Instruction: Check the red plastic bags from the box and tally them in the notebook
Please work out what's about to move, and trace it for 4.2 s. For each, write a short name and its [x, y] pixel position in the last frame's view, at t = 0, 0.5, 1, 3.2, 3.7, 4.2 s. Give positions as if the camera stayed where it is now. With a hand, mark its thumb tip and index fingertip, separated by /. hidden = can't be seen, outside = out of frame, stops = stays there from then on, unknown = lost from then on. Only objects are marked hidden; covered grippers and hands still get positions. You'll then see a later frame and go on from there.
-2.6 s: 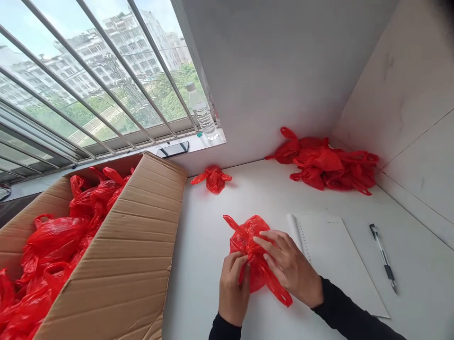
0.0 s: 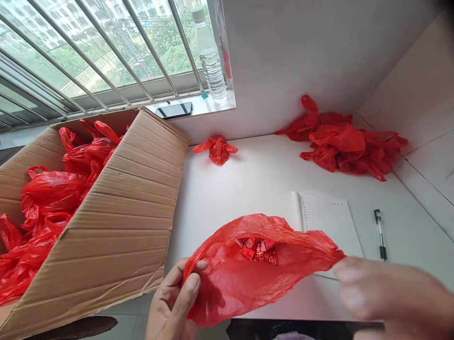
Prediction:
red plastic bag: [255, 264] [248, 269] [257, 262] [279, 291] [272, 285] [277, 275]
left hand: [196, 278]/[198, 268] [218, 269]/[223, 243] [224, 269]/[230, 247] [284, 293]/[294, 280] [311, 316]/[310, 309] [300, 297]/[301, 300]

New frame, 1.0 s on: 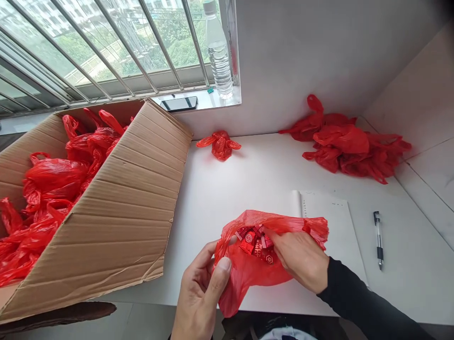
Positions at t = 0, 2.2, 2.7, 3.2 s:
red plastic bag: [257, 255] [281, 279] [274, 272] [279, 264]
left hand: [226, 258]/[232, 238] [287, 280]/[295, 270] [311, 304]/[309, 299] [301, 286]/[301, 290]

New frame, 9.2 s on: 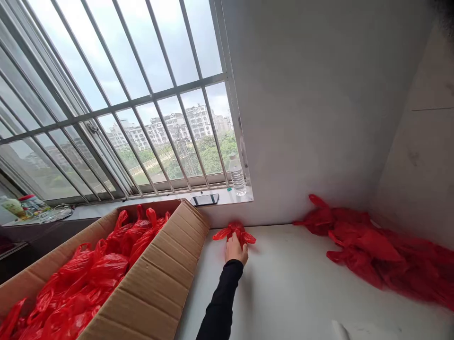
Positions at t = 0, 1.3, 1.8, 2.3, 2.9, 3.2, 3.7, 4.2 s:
red plastic bag: [236, 233] hidden hidden outside outside outside outside outside

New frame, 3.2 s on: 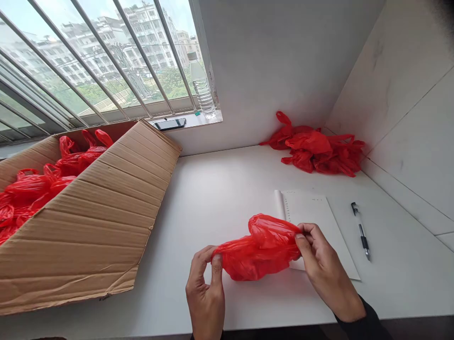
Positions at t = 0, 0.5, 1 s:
red plastic bag: [257, 253] [269, 249] [274, 254]
left hand: [216, 255]/[217, 250] [221, 256]/[219, 254] [259, 314]/[221, 267]
right hand: [298, 231]/[293, 233] [295, 235]/[308, 260] [258, 306]/[240, 293]

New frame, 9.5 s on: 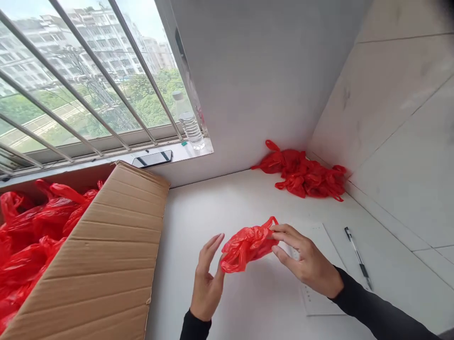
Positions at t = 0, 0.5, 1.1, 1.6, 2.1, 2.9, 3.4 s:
red plastic bag: [248, 246] [256, 282] [265, 293] [269, 283] [262, 281] [269, 300] [264, 303]
left hand: [227, 262]/[227, 244] [227, 293]/[227, 277] [233, 298]/[237, 300] [224, 299]/[227, 296] [242, 317]/[247, 314] [236, 332]/[222, 322] [222, 335]/outside
right hand: [277, 247]/[267, 239] [284, 275]/[277, 269] [289, 280]/[282, 280] [302, 259]/[303, 259] [275, 292]/[263, 284] [279, 305]/[266, 298] [276, 278]/[275, 282]

